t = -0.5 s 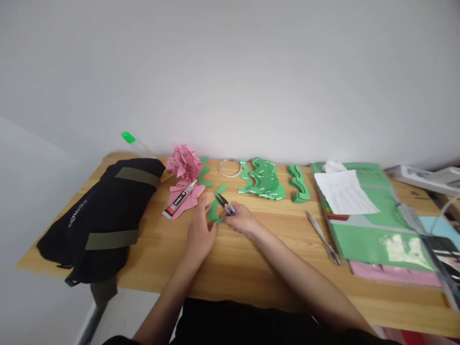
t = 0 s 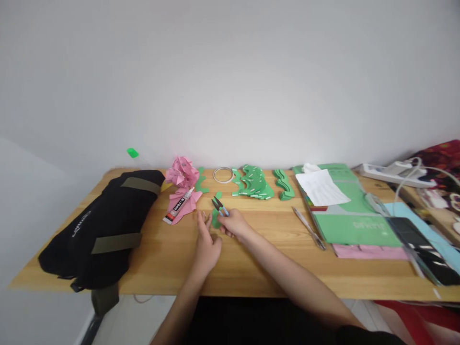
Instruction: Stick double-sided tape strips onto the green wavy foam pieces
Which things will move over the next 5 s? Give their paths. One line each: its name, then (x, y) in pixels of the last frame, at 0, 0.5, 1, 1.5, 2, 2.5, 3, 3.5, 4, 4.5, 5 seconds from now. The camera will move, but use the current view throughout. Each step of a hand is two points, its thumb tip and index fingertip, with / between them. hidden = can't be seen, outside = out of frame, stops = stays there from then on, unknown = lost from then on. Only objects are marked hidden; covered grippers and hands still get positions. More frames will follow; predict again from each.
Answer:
blue-handled thread snips: (221, 208) (222, 209) (252, 221) (265, 224) (271, 208) (275, 206) (277, 208) (279, 206) (271, 210) (265, 206) (264, 205)
green wavy foam piece: (216, 213) (216, 216) (239, 224) (238, 224) (253, 231) stops
green wavy foam piece: hidden hidden (242, 241) (252, 229) hidden hidden hidden hidden hidden hidden hidden
small white tape piece: hidden (203, 214) (230, 212) (233, 217) (254, 211) (258, 209) (260, 208) (264, 208) (255, 197) (257, 197) (259, 199)
left hand: (217, 237)/(199, 209) (211, 227)/(194, 209) (235, 226)/(217, 202) (241, 235)/(223, 208) (245, 225)/(238, 199) (247, 210)/(244, 183) (257, 209)/(249, 185) (262, 209)/(258, 179) (256, 197)/(243, 178) (256, 196)/(246, 182) (259, 198)/(246, 185)
right hand: (213, 219)/(215, 217) (212, 220)/(213, 218) (240, 227)/(249, 234) (257, 233)/(261, 240) (257, 211)/(259, 223) (258, 210)/(260, 220) (260, 211)/(261, 219) (266, 209)/(262, 218) (275, 204)/(262, 219) (269, 207)/(262, 224) (268, 208)/(262, 223)

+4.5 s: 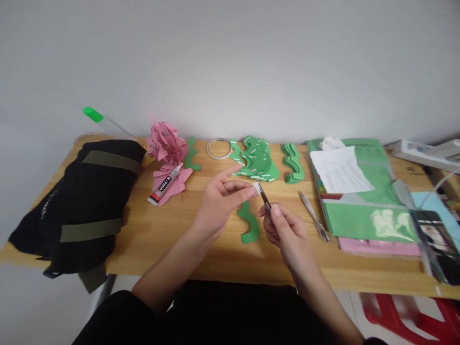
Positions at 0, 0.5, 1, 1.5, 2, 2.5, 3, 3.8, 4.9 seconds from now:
blue-handled thread snips: (266, 201) (265, 200) (265, 202) (264, 203) (263, 208) (268, 232) (272, 244) (287, 212) (261, 199)
green wavy foam piece: (249, 219) (249, 219) (249, 219) (249, 219) (249, 219) (249, 219) (249, 219) (249, 219) (239, 210)
small white tape piece: (257, 188) (259, 190) (260, 193) (258, 194) (246, 196) (250, 223) (255, 239) (268, 214) (249, 202)
left hand: (256, 189)/(244, 165) (259, 192)/(245, 169) (259, 194)/(244, 167) (257, 196)/(245, 169) (247, 195)/(238, 163) (249, 218)/(252, 175) (251, 239)/(271, 205) (244, 211)/(234, 181) (231, 209)/(230, 172)
right hand: (272, 206)/(260, 221) (271, 207)/(260, 220) (272, 210)/(265, 227) (269, 210)/(265, 229) (267, 216)/(262, 232) (262, 236)/(267, 241) (267, 249)/(273, 256) (272, 215)/(273, 219) (251, 203)/(249, 204)

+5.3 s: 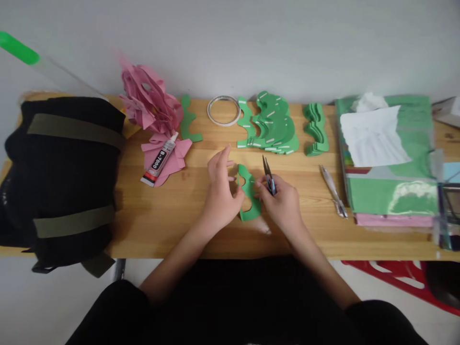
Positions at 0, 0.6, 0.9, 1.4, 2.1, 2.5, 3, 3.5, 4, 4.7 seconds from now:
blue-handled thread snips: (269, 177) (266, 169) (266, 169) (264, 168) (257, 173) (259, 173) (266, 169) (295, 170) (297, 187) (286, 193)
green wavy foam piece: (248, 190) (246, 187) (244, 187) (243, 188) (235, 187) (235, 186) (236, 189) (256, 202) (252, 197) (251, 189)
small white tape piece: (253, 182) (248, 178) (247, 177) (246, 178) hidden hidden (248, 180) (248, 180) (247, 179) (254, 173)
left hand: (236, 188)/(234, 146) (234, 187)/(224, 148) (234, 188)/(225, 148) (233, 188)/(224, 149) (230, 188)/(224, 150) (230, 187)/(224, 151) (232, 185)/(226, 151) (250, 193)/(245, 162) (257, 216)/(259, 197) (240, 213)/(237, 185)
right hand: (258, 183)/(258, 185) (251, 177)/(253, 182) (250, 179)/(251, 183) (247, 179)/(251, 185) (249, 180)/(252, 186) (249, 180)/(255, 181) (256, 178)/(260, 178) (272, 172)/(268, 180) (279, 188)/(279, 190) (264, 200)/(265, 204)

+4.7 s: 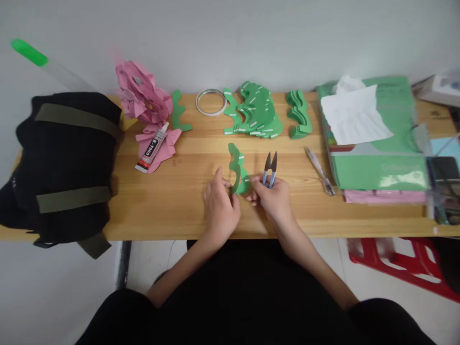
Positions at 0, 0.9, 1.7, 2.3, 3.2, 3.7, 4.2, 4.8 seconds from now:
blue-handled thread snips: (270, 171) (259, 171) (287, 174) (306, 165) (286, 134) (244, 139) (244, 141) (255, 142)
green wavy foam piece: (238, 171) (237, 168) (239, 170) (246, 162) (243, 169) stops
left hand: (229, 195)/(222, 165) (229, 198)/(223, 167) (241, 199)/(225, 167) (268, 208)/(261, 165) (237, 171)/(233, 151) (240, 188)/(240, 166) stops
right hand: (249, 178)/(252, 183) (246, 179)/(247, 185) (267, 173)/(270, 181) (288, 163)/(281, 173) (265, 142)/(269, 152) (240, 146)/(245, 151) (241, 148)/(242, 153) (248, 149)/(252, 153)

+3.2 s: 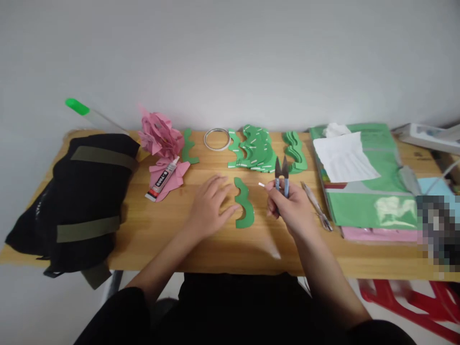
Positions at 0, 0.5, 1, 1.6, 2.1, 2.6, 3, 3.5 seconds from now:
blue-handled thread snips: (282, 178) (245, 174) (246, 175) (255, 176) (265, 198) (262, 197) (265, 197) (276, 195)
green wavy foam piece: (244, 203) (246, 204) (247, 205) (244, 204) (243, 197) (240, 198) (244, 200) (252, 190)
green wavy foam piece: (246, 213) (246, 213) (246, 213) (246, 213) (246, 213) (246, 213) (248, 214) (253, 206)
left hand: (239, 205)/(235, 186) (241, 220)/(242, 197) (241, 220)/(242, 198) (241, 218)/(242, 196) (237, 217)/(238, 215) (224, 215)/(225, 213) (225, 217)/(227, 215) (224, 216)/(222, 217)
right hand: (264, 184)/(267, 191) (242, 179)/(246, 185) (242, 181)/(244, 186) (249, 182)/(253, 186) (259, 203)/(267, 216) (252, 199)/(259, 218) (248, 206)/(258, 213) (255, 203)/(260, 207)

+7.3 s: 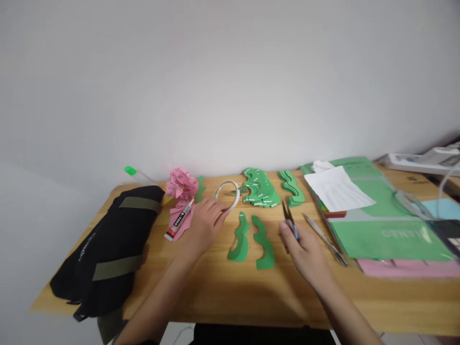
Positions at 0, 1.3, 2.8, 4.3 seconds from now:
blue-handled thread snips: (290, 221) (253, 177) (278, 191) (260, 227)
double-sided tape roll: (227, 196) (216, 207) (229, 248) (228, 229)
left hand: (226, 209)/(226, 210) (218, 220)/(220, 222) (240, 243)/(237, 242) (235, 234)/(230, 218)
right hand: (279, 222)/(284, 240) (243, 180)/(246, 189) (265, 197)/(268, 199) (260, 225)/(265, 241)

